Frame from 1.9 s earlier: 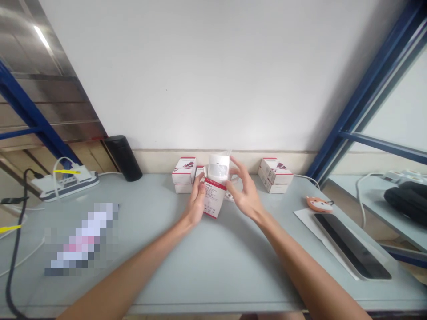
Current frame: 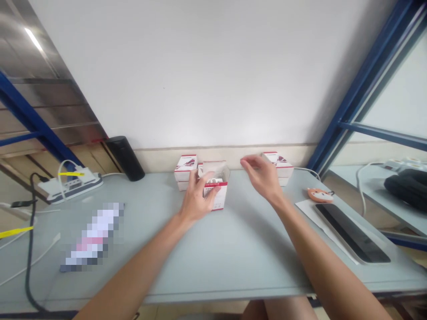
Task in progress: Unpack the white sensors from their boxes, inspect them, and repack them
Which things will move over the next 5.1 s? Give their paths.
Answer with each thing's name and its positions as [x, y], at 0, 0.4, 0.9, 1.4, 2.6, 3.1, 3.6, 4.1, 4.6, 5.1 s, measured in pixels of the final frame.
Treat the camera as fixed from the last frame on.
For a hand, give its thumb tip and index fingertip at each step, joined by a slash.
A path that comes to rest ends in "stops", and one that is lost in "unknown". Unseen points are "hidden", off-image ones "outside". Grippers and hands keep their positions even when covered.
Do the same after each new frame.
red and white sensor box: [216, 193] [216, 194] [215, 192] [217, 191] [203, 168] stops
red and white sensor box: [280, 164] [280, 164] [280, 164] [280, 164] [280, 164] [271, 165] [225, 181] [230, 188] [241, 201] [226, 184]
left hand: [216, 186]/[214, 178] [219, 189]/[216, 180] [219, 186]/[212, 179] [218, 186]/[214, 177] [179, 170]/[181, 169] [189, 173]/[186, 164] [219, 183]/[212, 171] [229, 200]/[223, 177] [233, 210]/[244, 203] [226, 197]/[224, 188]
right hand: [244, 165]/[241, 166] [225, 182]/[223, 184] [224, 176]/[224, 170] [223, 183]/[223, 184] [202, 183]/[197, 169] [269, 168]/[274, 157] [244, 178]/[237, 175] [237, 197]/[239, 183] [242, 179]/[238, 178] [241, 186]/[238, 184]

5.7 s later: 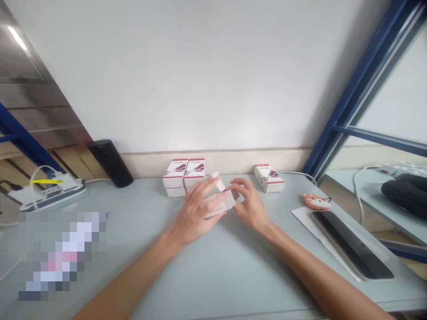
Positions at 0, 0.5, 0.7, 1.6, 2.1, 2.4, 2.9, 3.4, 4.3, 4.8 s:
red and white sensor box: [219, 197] [225, 193] [221, 198] [216, 206] stops
white sensor: hidden hidden [240, 177] [227, 189] [214, 193] [217, 194] [207, 188] [209, 191] [216, 197] [214, 198]
clear plastic bag: hidden hidden [241, 176] [230, 188] [219, 192] [225, 192] [262, 154] [230, 177] stops
white charging cable: [299, 172] [299, 172] [299, 172] [299, 172] [299, 172] [299, 172] [299, 172] [299, 172] [256, 175] [264, 177]
left hand: [220, 210]/[225, 196] [218, 204]/[216, 185] [216, 202]/[219, 188] [215, 193]/[216, 186] [207, 185]/[210, 183] [204, 183]/[216, 186] [203, 188]/[206, 181] [210, 195]/[199, 187] [216, 202]/[207, 191] [212, 201]/[207, 190]
right hand: [228, 195]/[226, 196] [247, 174]/[245, 178] [250, 174]/[249, 180] [246, 181]/[248, 178] [233, 187]/[232, 187] [239, 183]/[236, 182] [277, 151]/[278, 149] [238, 174]/[232, 175] [274, 152]/[269, 162] [296, 150]/[291, 157]

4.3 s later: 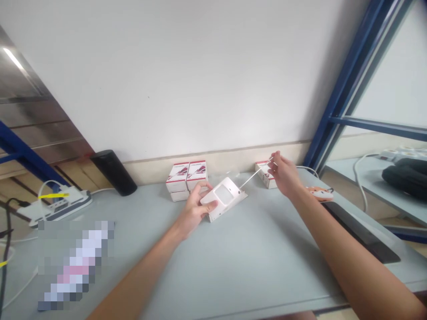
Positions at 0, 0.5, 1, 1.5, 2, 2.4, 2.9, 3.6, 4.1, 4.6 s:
white sensor: [220, 197] [218, 199] [214, 192] [210, 190] [190, 183] [202, 187] [206, 186] [208, 185] [211, 189] [210, 188]
clear plastic bag: [233, 177] [233, 177] [233, 177] [233, 177] [232, 177] [242, 167] [236, 171] [226, 162] [212, 166] [209, 178]
white charging cable: [257, 172] [265, 173] [260, 168] [302, 167] stops
left hand: [220, 201]/[210, 192] [216, 201]/[210, 191] [211, 192]/[205, 186] [204, 187]/[201, 183] [185, 180]/[182, 179] [196, 184]/[191, 182] [205, 188]/[197, 181] [209, 188]/[205, 172] [208, 186]/[204, 176] [209, 196]/[209, 181]
right hand: [272, 149]/[269, 159] [294, 144]/[290, 151] [279, 150]/[277, 150] [231, 181]/[224, 182] [237, 172]/[240, 173] [250, 163]/[251, 168] [245, 163]/[244, 169] [226, 175]/[222, 178] [220, 185]/[221, 176] [221, 198]/[225, 193]

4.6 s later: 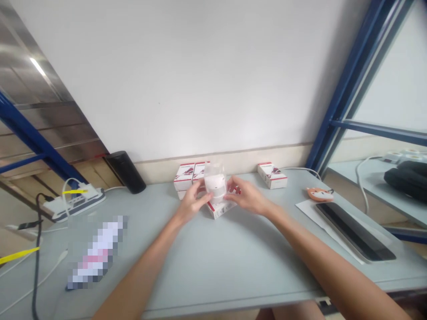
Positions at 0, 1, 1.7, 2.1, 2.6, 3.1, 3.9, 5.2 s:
red and white sensor box: [221, 207] [221, 207] [221, 207] [221, 207] [221, 207] [221, 207] [221, 207] [224, 194]
white sensor: [216, 186] [214, 186] [209, 180] [207, 179] [217, 182] [219, 186] [218, 178] [240, 180]
clear plastic bag: [215, 177] [214, 183] [204, 179] [203, 178] [217, 181] [221, 186] [217, 178] [241, 179]
left hand: [214, 193]/[215, 180] [222, 196]/[219, 190] [203, 178]/[207, 175] [205, 179]/[209, 174] [218, 193]/[203, 167] [219, 195]/[214, 185] [212, 183]/[215, 192] [224, 206]/[224, 186]
right hand: [226, 196]/[229, 191] [228, 198]/[226, 198] [226, 185]/[231, 180] [226, 184]/[229, 189] [231, 178]/[232, 179] [235, 177]/[239, 183] [233, 177]/[235, 182] [238, 187]/[247, 175]

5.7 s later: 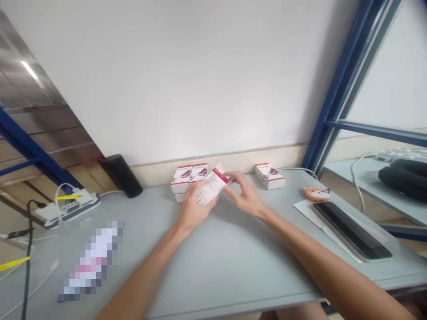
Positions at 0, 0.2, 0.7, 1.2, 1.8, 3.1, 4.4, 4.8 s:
red and white sensor box: [212, 188] [216, 189] [219, 196] [222, 199] [217, 194] [175, 172] [179, 171] [179, 171]
red and white sensor box: [270, 176] [270, 176] [270, 176] [270, 176] [270, 176] [270, 176] [220, 196] [232, 203]
left hand: [215, 199]/[210, 184] [217, 200]/[209, 182] [219, 198]/[209, 179] [221, 199]/[217, 188] [214, 193]/[208, 183] [165, 182]/[172, 175] [222, 203]/[211, 181] [224, 212]/[232, 201]
right hand: [227, 186]/[225, 176] [223, 189]/[225, 170] [225, 190]/[225, 182] [226, 186]/[224, 183] [221, 201]/[220, 178] [179, 180]/[166, 170] [226, 196]/[223, 183] [232, 184]/[229, 179]

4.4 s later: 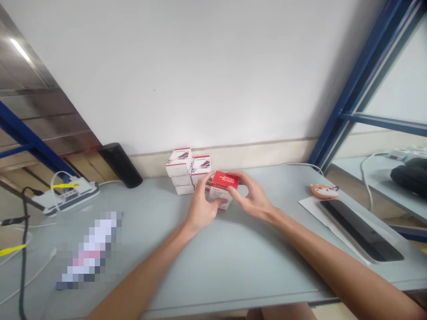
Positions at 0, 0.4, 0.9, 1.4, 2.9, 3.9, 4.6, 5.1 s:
red and white sensor box: [223, 189] [235, 198] [220, 192] [222, 192] [230, 213] stops
white sensor: hidden hidden hidden hidden [240, 176] [231, 186] [218, 182] [223, 188]
left hand: [224, 197]/[214, 174] [226, 206]/[236, 196] [226, 201]/[221, 189] [220, 197]/[227, 196] [226, 191]/[222, 174] [225, 190]/[233, 187] [227, 193]/[210, 177] [231, 201]/[216, 187]
right hand: [229, 190]/[226, 176] [236, 178]/[233, 173] [230, 193]/[230, 192] [230, 185]/[226, 185] [255, 171]/[254, 167] [262, 157]/[263, 151] [253, 165]/[249, 162] [240, 170]/[233, 169]

